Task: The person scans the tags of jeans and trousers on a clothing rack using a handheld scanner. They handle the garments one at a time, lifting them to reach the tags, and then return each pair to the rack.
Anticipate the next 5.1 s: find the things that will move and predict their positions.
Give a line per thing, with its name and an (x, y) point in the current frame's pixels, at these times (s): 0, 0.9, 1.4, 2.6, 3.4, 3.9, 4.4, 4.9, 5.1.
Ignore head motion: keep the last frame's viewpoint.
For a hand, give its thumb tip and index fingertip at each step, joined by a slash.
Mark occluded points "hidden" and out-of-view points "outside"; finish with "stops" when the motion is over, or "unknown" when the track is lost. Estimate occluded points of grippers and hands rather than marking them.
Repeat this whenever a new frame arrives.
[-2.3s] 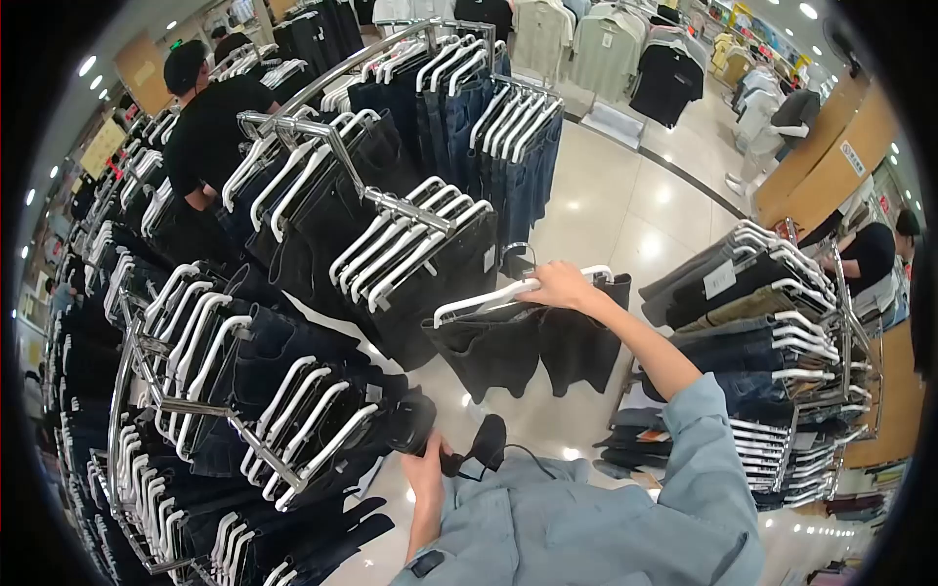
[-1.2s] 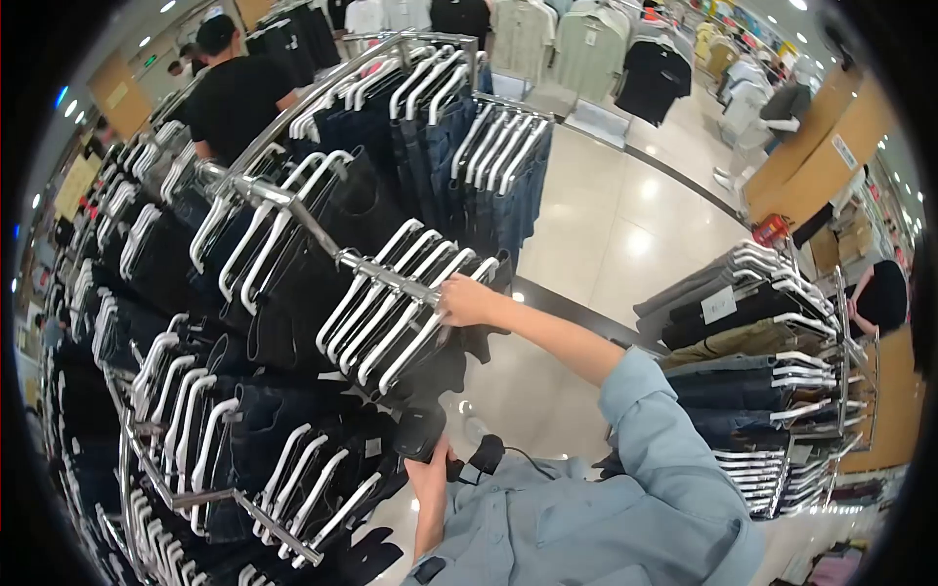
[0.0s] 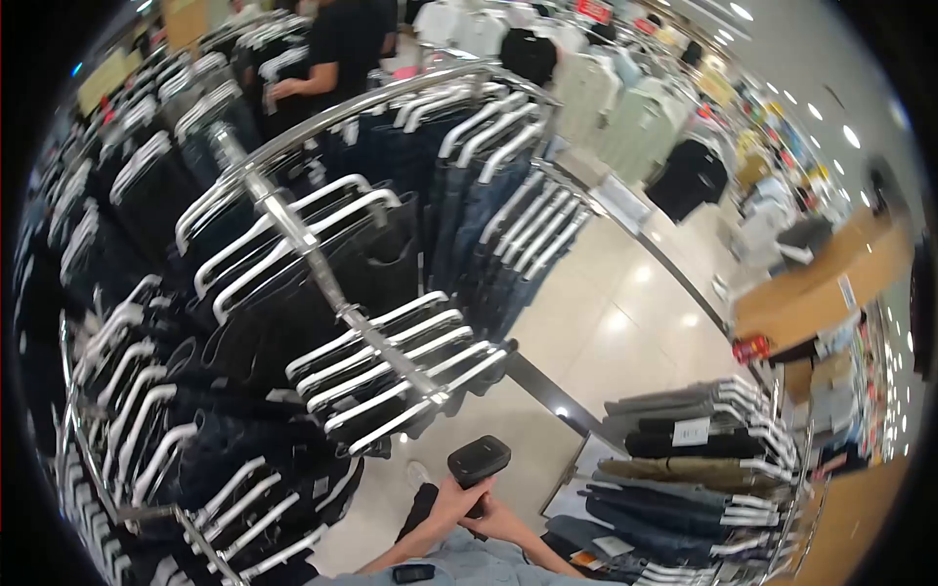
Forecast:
black handheld barcode scanner: (478, 466) (474, 483) (579, 444) (593, 362) (528, 348) (498, 367) (524, 322) (538, 294) (539, 294)
left hand: (492, 480)/(489, 482) (502, 480)/(498, 488) (606, 439)/(601, 443) (621, 360)/(615, 370) (553, 341)/(548, 346) (519, 359)/(516, 364) (540, 321)/(537, 324) (553, 289)/(549, 294) (554, 289)/(549, 294)
right hand: (457, 518)/(464, 504) (496, 531)/(489, 506) (602, 489)/(589, 495) (610, 420)/(599, 426) (576, 389)/(573, 397) (590, 258)/(590, 254) (566, 220)/(573, 200) (582, 223)/(582, 199) (582, 220)/(578, 188)

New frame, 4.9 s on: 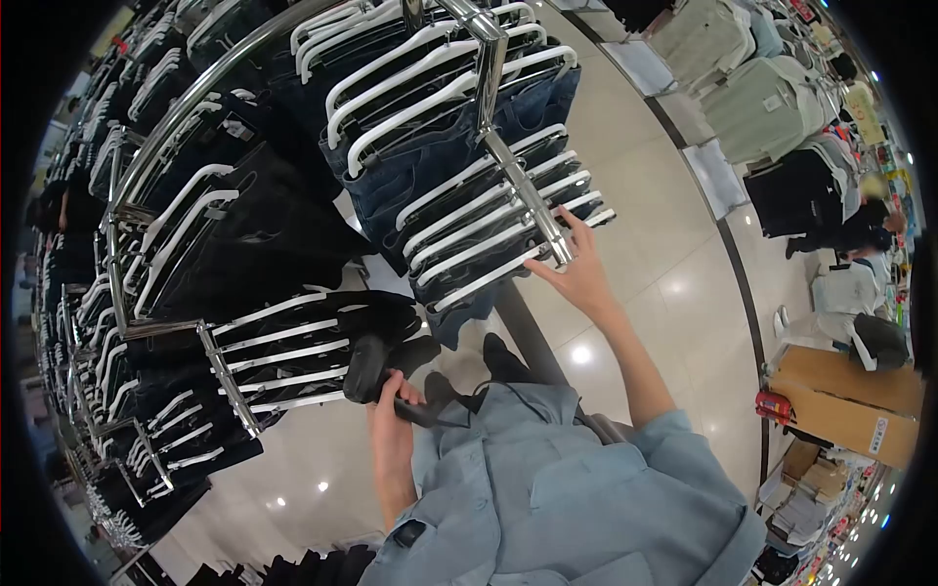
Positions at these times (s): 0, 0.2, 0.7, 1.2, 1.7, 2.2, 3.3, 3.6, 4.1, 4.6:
black handheld barcode scanner: (371, 374) (379, 369) (388, 407) (345, 494) (339, 557) outside (291, 585) outside (285, 580) (281, 574)
left hand: (396, 373)/(396, 372) (405, 369)/(404, 367) (411, 401)/(414, 402) (361, 491)/(372, 492) (346, 555)/(354, 552) outside (285, 579)/(291, 577) (291, 582)/(297, 581) (277, 572)/(283, 570) (272, 565)/(277, 565)
right hand: (529, 263)/(555, 214) (532, 256)/(550, 197) (514, 232)/(518, 205) (515, 244)/(547, 222) (411, 384)/(414, 344) (325, 489)/(297, 464) (223, 484)/(200, 470) (222, 483)/(201, 467) (217, 477)/(202, 464) (210, 474)/(197, 462)

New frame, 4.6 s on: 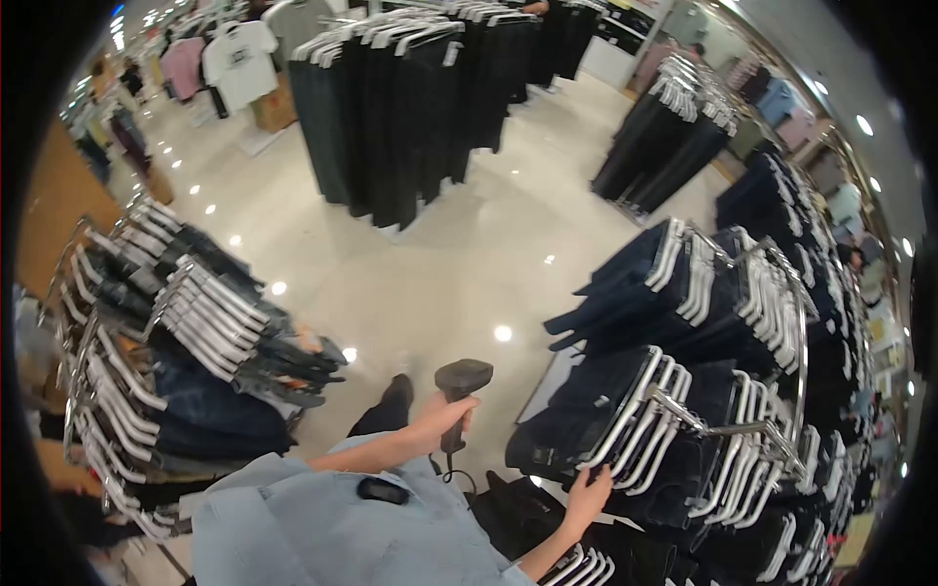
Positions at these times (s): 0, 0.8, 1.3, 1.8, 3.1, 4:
black handheld barcode scanner: (462, 384) (425, 231) (337, 191) (325, 170) (321, 286) (314, 313)
left hand: (478, 401)/(470, 412) (438, 239)/(431, 254) (349, 188)/(348, 198) (341, 163)/(343, 167) (307, 282)/(317, 278) (305, 313)/(314, 309)
right hand: (588, 470)/(608, 466) (455, 286)/(470, 280) (353, 222)/(361, 218) (361, 185)/(362, 181) (334, 243)/(326, 252) (313, 270)/(305, 279)

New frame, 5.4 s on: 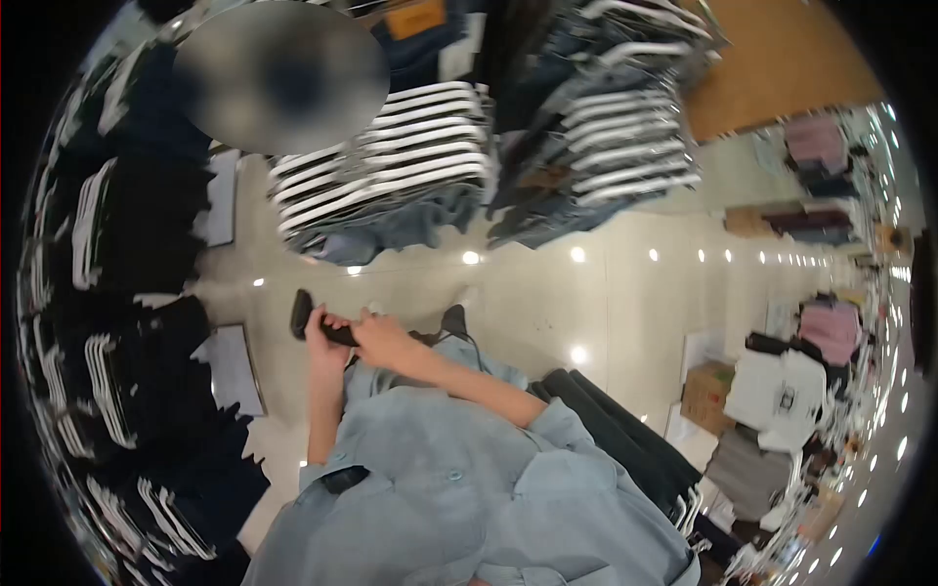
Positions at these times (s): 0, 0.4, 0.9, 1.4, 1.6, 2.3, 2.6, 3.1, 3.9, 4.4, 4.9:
black handheld barcode scanner: (309, 318) (273, 329) (244, 363) (240, 362) (238, 355) (232, 354) (227, 359) (230, 352) (286, 290) (306, 264) (286, 285)
white paper garment tag: hidden hidden hidden (317, 267) (322, 266) hidden hidden hidden (337, 265) (310, 257) (298, 259)
left hand: (322, 303)/(322, 316) (283, 316)/(284, 326) (252, 355)/(257, 360) (248, 356)/(253, 362) (248, 351)/(251, 358) (242, 350)/(246, 354) (235, 354)/(241, 360) (238, 348)/(244, 352) (304, 281)/(304, 284) (327, 261)/(326, 264) (303, 279)/(302, 282)
right hand: (359, 350)/(361, 327) (307, 303)/(321, 291) (296, 268)/(304, 263) (287, 282)/(273, 282) (295, 280)/(278, 279) (275, 273)/(275, 261) (277, 270)/(278, 264) (274, 288)/(270, 281) (318, 271)/(321, 254) (309, 272)/(292, 262) (292, 271)/(287, 256)

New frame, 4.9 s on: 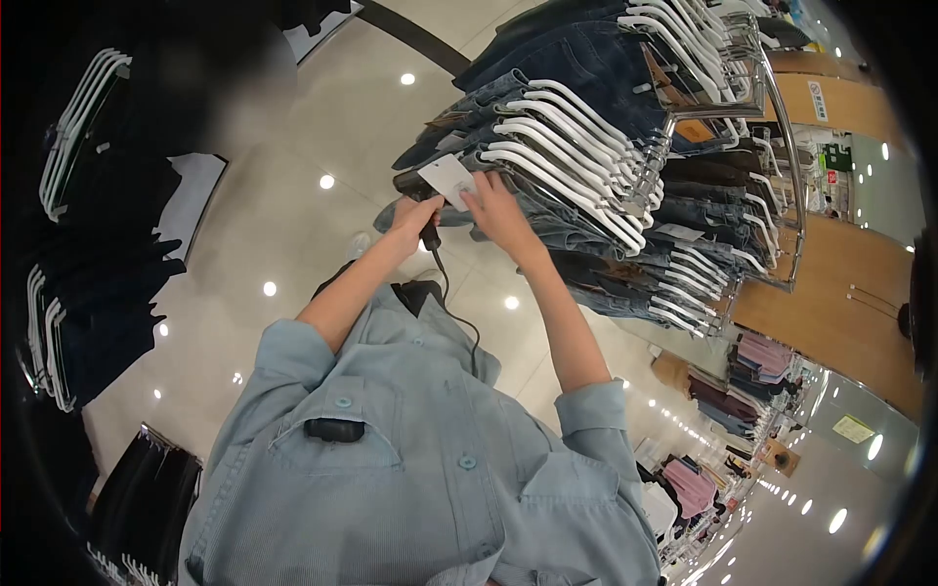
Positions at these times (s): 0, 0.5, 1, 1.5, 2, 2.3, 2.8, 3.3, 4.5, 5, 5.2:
black handheld barcode scanner: (416, 190) (417, 190) (413, 187) (415, 190) (414, 189) (412, 189) (431, 231) (458, 230) (481, 250) (484, 252) (474, 252)
left hand: (442, 201)/(436, 203) (440, 204)/(436, 209) (438, 199)/(434, 202) (444, 203)/(437, 203) (437, 208)/(431, 204) (434, 203)/(426, 203) (454, 241)/(448, 247) (486, 234)/(475, 244) (503, 243)/(496, 254) (511, 248)/(502, 258) (505, 252)/(496, 264)
right hand: (467, 195)/(474, 178) (470, 181)/(484, 181) (474, 205)/(482, 201) (475, 207)/(479, 203) (486, 201)/(487, 193) (497, 199)/(497, 188) (446, 267)/(447, 263) (489, 269)/(469, 275) (512, 275)/(496, 282) (508, 277)/(492, 287) (494, 276)/(480, 288)

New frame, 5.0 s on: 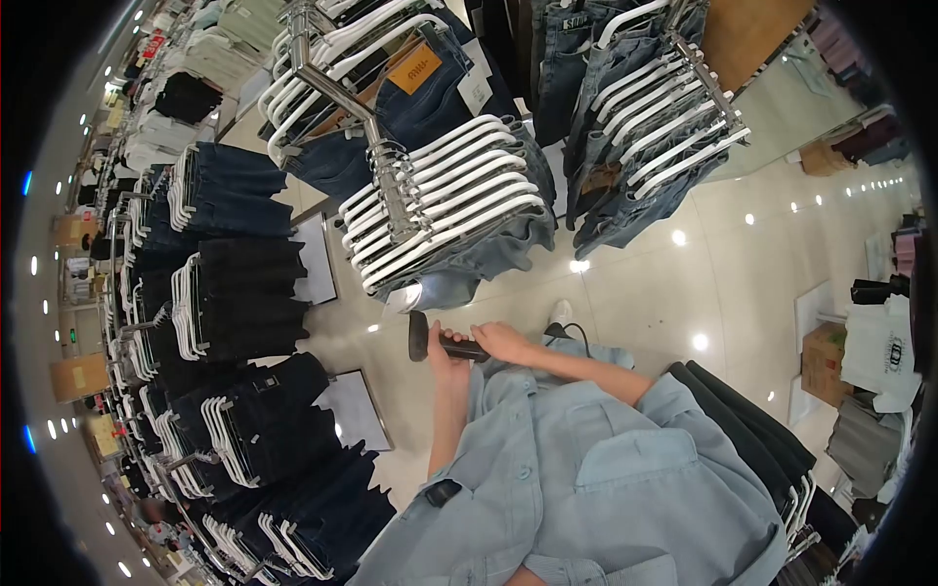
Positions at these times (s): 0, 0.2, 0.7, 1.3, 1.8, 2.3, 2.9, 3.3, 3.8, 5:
black handheld barcode scanner: (428, 338) (426, 343) (392, 361) (369, 381) (358, 379) (351, 389) (351, 388) (350, 395) (349, 397) (357, 390)
white paper garment tag: (403, 297) (403, 297) (405, 301) (371, 306) (422, 315) hidden hidden hidden hidden hidden
left hand: (435, 320)/(440, 331) (434, 328)/(439, 339) (404, 349)/(409, 355) (379, 374)/(383, 377) (369, 374)/(374, 378) (360, 383)/(365, 387) (362, 384)/(366, 387) (359, 390)/(364, 392) (358, 392)/(364, 395) (367, 386)/(372, 388)
right hand: (472, 328)/(481, 340) (468, 336)/(480, 345) (419, 301)/(416, 287) (368, 313)/(371, 309) (421, 324)/(428, 317) (414, 318)/(421, 307) (374, 316)/(368, 303) (374, 304)/(369, 288) (365, 307)/(368, 295) (398, 332)/(385, 321)

